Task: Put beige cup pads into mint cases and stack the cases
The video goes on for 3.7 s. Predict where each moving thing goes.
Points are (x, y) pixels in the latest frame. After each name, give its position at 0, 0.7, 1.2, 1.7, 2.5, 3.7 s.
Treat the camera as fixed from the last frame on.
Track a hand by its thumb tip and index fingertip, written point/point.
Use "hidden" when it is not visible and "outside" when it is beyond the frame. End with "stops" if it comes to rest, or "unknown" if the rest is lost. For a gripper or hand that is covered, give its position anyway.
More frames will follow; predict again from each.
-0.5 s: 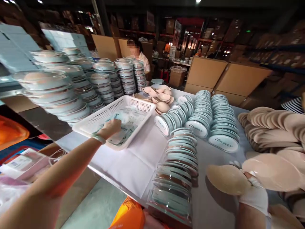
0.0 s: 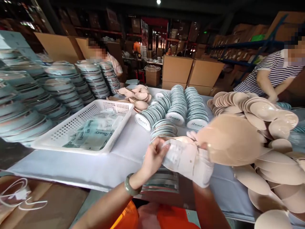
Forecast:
stack of mint cases: (163, 143) (161, 152) (162, 153) (162, 155) (165, 151) (168, 155)
left hand: (171, 143)/(164, 149) (162, 195)/(159, 167) (153, 190)/(155, 165) (157, 188)/(157, 166) (159, 176)/(161, 157) (165, 125)/(167, 129)

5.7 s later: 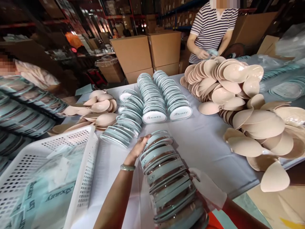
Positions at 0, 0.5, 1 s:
stack of mint cases: (169, 181) (169, 182) (167, 189)

